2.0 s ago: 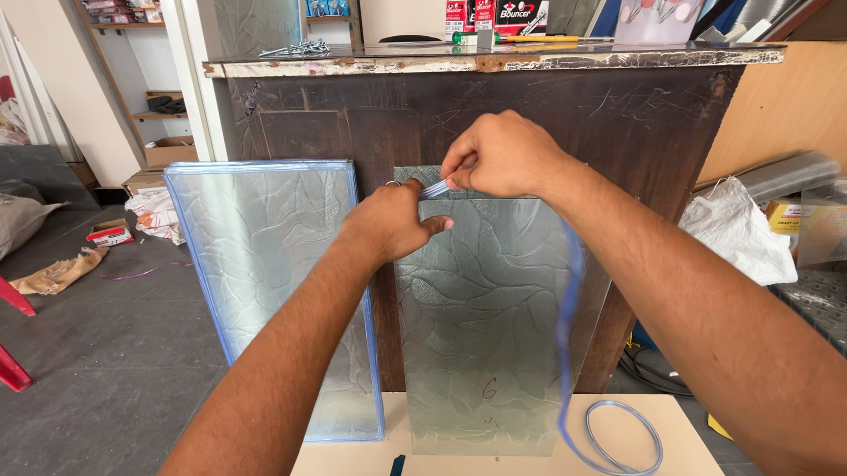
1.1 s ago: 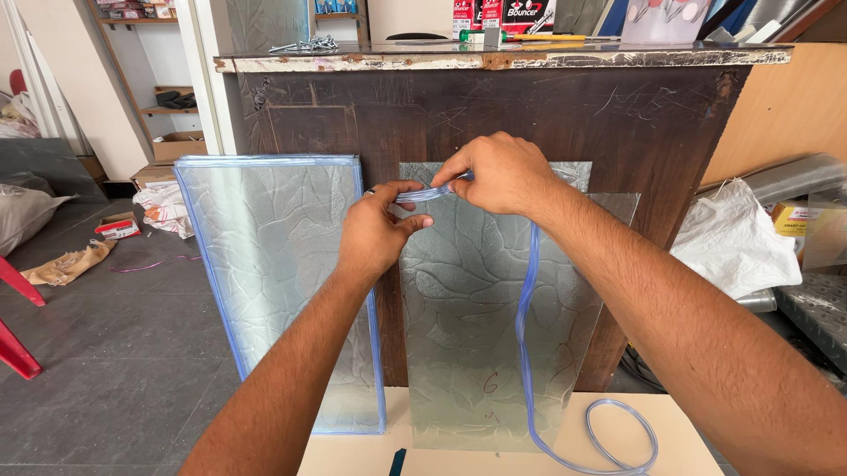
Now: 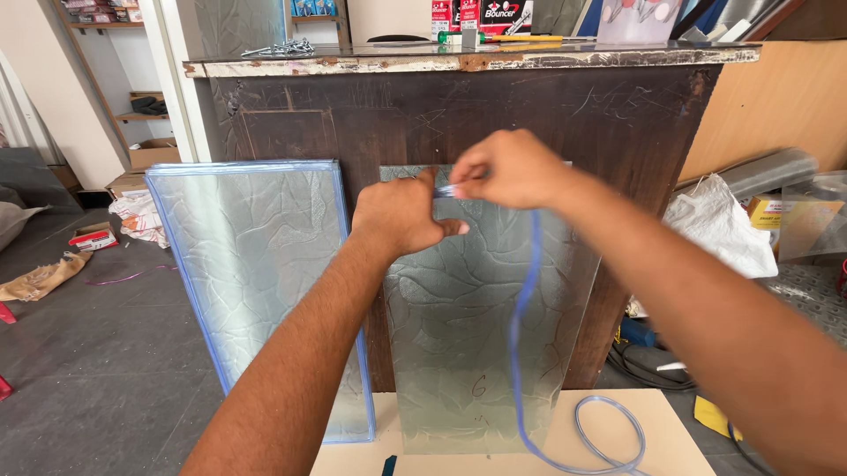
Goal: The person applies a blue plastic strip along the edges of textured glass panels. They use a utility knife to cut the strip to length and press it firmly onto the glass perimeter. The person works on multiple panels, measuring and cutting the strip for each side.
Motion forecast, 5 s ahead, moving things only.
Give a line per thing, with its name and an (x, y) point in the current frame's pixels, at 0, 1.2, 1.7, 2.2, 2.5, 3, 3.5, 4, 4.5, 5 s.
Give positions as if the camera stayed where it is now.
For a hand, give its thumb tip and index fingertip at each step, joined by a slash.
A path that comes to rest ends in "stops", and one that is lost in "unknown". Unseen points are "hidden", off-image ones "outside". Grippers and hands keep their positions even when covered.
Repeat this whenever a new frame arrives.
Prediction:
translucent blue plastic edging strip: (533, 271) (555, 272) (550, 277) (549, 268) (546, 268) (542, 273) (549, 274) (567, 274) (633, 267) (645, 261)
left hand: (468, 235)/(427, 173) (488, 222)/(442, 189) (487, 221)/(446, 191) (381, 206)/(383, 195) (378, 205)/(380, 196) (379, 204)/(376, 193) (474, 236)/(444, 198) (490, 230)/(440, 215) (500, 237)/(474, 186) (554, 227)/(515, 192)
right hand: (458, 195)/(452, 179) (476, 194)/(467, 184) (477, 194)/(466, 182) (471, 193)/(463, 184) (470, 192)/(461, 183) (467, 191)/(458, 183) (471, 196)/(466, 183) (495, 193)/(485, 183) (537, 197)/(535, 191) (550, 189)/(547, 175)

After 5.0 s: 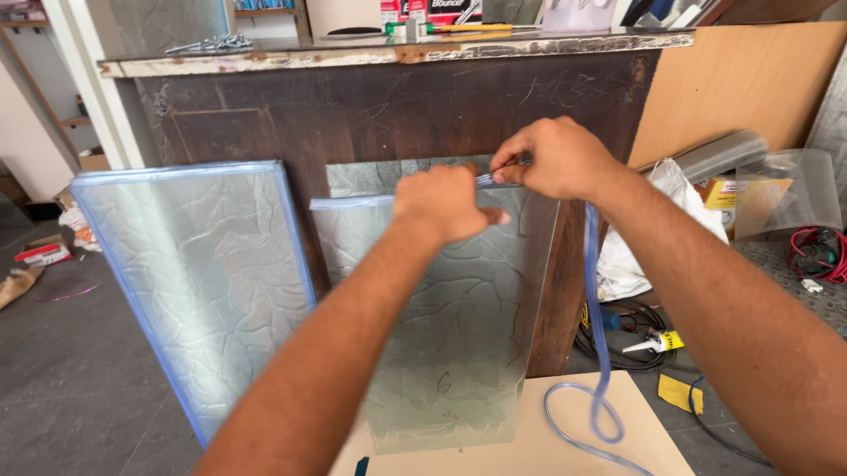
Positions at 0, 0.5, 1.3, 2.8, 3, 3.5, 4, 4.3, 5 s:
translucent blue plastic edging strip: (590, 251) (629, 245) (608, 253) (465, 183) (570, 198) (563, 198) (579, 211) (576, 221) (574, 212)
textured glass panel marked 6: (437, 321) (433, 318) (440, 314) (433, 318) (431, 317) (432, 316) (445, 302) (447, 316) (437, 310)
blue blade knife with black handle: (361, 467) (361, 467) (361, 467) (361, 467) (361, 467) (361, 467) (361, 467) outside (465, 391)
left hand: (502, 221)/(463, 187) (490, 225)/(454, 198) (539, 216)/(510, 187) (334, 195)/(333, 184) (332, 195)/(333, 184) (323, 198)/(332, 194) (334, 190)/(341, 185) (343, 203)/(342, 201) (481, 185)/(477, 175)
right hand: (496, 183)/(494, 169) (534, 170)/(533, 162) (557, 174)/(541, 164) (514, 194)/(512, 166) (431, 214)/(418, 175) (360, 238)/(329, 184) outside outside (487, 416)/(481, 404)

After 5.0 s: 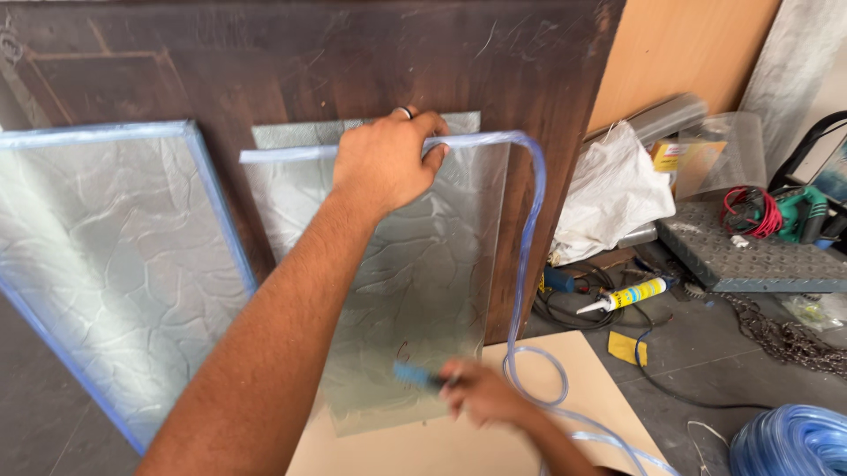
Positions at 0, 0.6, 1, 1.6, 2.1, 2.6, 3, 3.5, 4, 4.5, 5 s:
translucent blue plastic edging strip: (540, 178) (513, 294) (524, 198) (536, 233) (542, 180) (540, 179) (531, 159) (526, 252) (532, 238) (528, 220) (526, 297)
blue blade knife with black handle: (426, 378) (519, 136) (528, 126) (518, 133) (517, 144) (514, 142) (513, 135) (513, 145) (517, 142) (512, 111) (522, 128)
left hand: (439, 149)/(435, 138) (486, 140)/(481, 137) (486, 149)/(484, 144) (490, 151)/(484, 145) (492, 154)/(485, 143) (491, 154)/(482, 144) (491, 155)/(485, 142) (490, 157)/(486, 140) (491, 157)/(489, 141) (491, 157)/(485, 150) (498, 151)/(489, 144)
right hand: (450, 393)/(444, 381) (519, 167)/(528, 148) (533, 147)/(520, 153) (520, 153)/(524, 137) (504, 185)/(512, 174) (503, 189)/(512, 183) (507, 172)/(510, 177) (520, 167)/(521, 166) (523, 159)/(528, 161) (527, 139)/(513, 137) (525, 162)/(532, 161)

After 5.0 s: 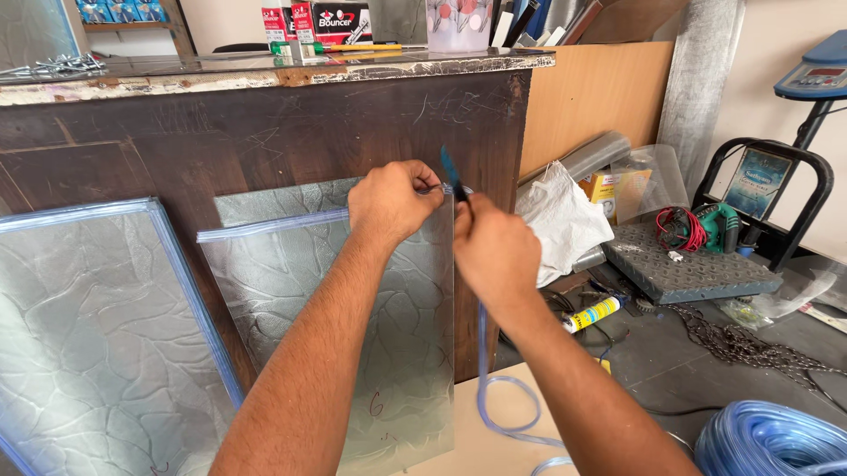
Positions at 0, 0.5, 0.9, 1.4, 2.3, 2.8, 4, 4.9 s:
translucent blue plastic edging strip: (482, 324) (473, 204) (480, 209) (484, 293) (474, 269) (484, 253) (472, 263) (473, 243)
blue blade knife with black handle: (454, 178) (445, 188) (449, 197) (444, 182) (448, 183) (455, 162) (449, 186) (460, 186)
right hand: (464, 204)/(471, 203) (448, 214)/(459, 221) (453, 221)/(463, 219) (456, 203)/(464, 212) (459, 197)/(471, 201) (462, 191)/(465, 195) (466, 197)/(467, 194) (477, 194)/(474, 199)

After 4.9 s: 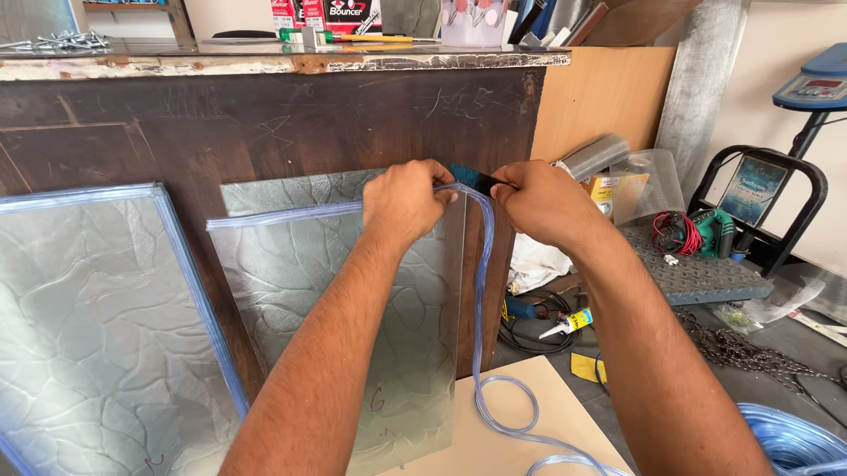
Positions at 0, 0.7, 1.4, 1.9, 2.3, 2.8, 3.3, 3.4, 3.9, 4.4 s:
translucent blue plastic edging strip: (488, 238) (486, 250) (507, 247) (470, 272) (471, 257) (456, 264) (465, 278) (465, 278) (461, 257) (390, 193)
textured glass panel marked 6: (363, 327) (363, 326) (366, 321) (363, 319) (360, 322) (360, 323) (361, 317) (365, 321) (367, 328) (386, 316)
blue blade knife with black handle: (479, 180) (467, 157) (515, 179) (501, 227) (496, 203) (495, 200) (483, 231) (483, 243) (487, 251) hidden
left hand: (455, 197)/(447, 184) (458, 198)/(449, 188) (462, 221)/(449, 179) (457, 221)/(449, 171) (446, 222)/(439, 183) (449, 224)/(433, 192) (445, 222)/(439, 160) (432, 219)/(412, 158) (347, 223)/(292, 186) (346, 224)/(288, 195)
right hand: (497, 188)/(492, 193) (497, 180)/(492, 170) (488, 192)/(485, 188) (468, 228)/(468, 220) (471, 208)/(462, 195) (469, 216)/(455, 201) (464, 240)/(454, 236) (465, 249)/(455, 248) (464, 256)/(451, 258) (425, 258)/(415, 263)

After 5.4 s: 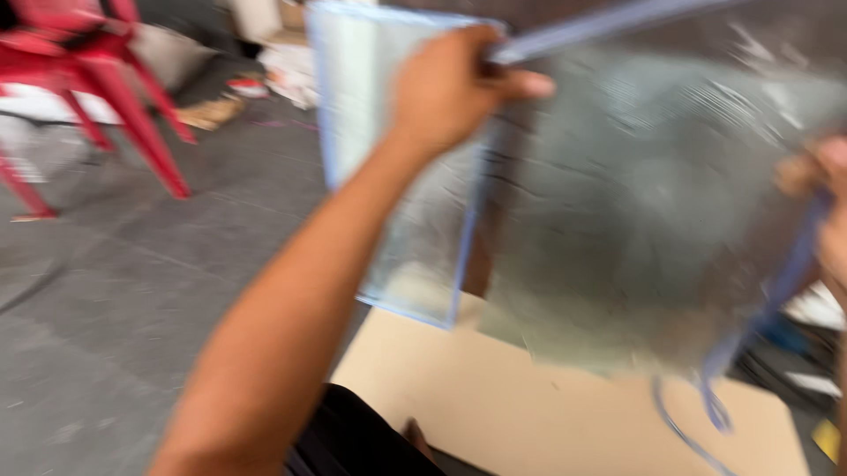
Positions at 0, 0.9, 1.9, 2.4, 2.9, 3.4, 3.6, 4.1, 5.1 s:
translucent blue plastic edging strip: (801, 251) (502, 222) (467, 273) (464, 271) (560, 402) (513, 374) (562, 364) (479, 282) (568, 365)
textured glass panel marked 6: (648, 212) (561, 310) (562, 341) (554, 340) (560, 345) (550, 352) (542, 352) (535, 349) (525, 335)
blue blade knife with black handle: hidden (514, 240) (454, 262) (465, 244) (459, 285) (467, 284) (489, 280) (514, 267) (513, 263)
left hand: (551, 97)/(499, 60) (423, 292)/(416, 292) (444, 278)/(439, 227) (445, 291)/(458, 250) (446, 290)/(458, 247) (429, 295)/(439, 258) (427, 295)/(435, 260) (437, 297)/(433, 264) (467, 291)/(461, 262)

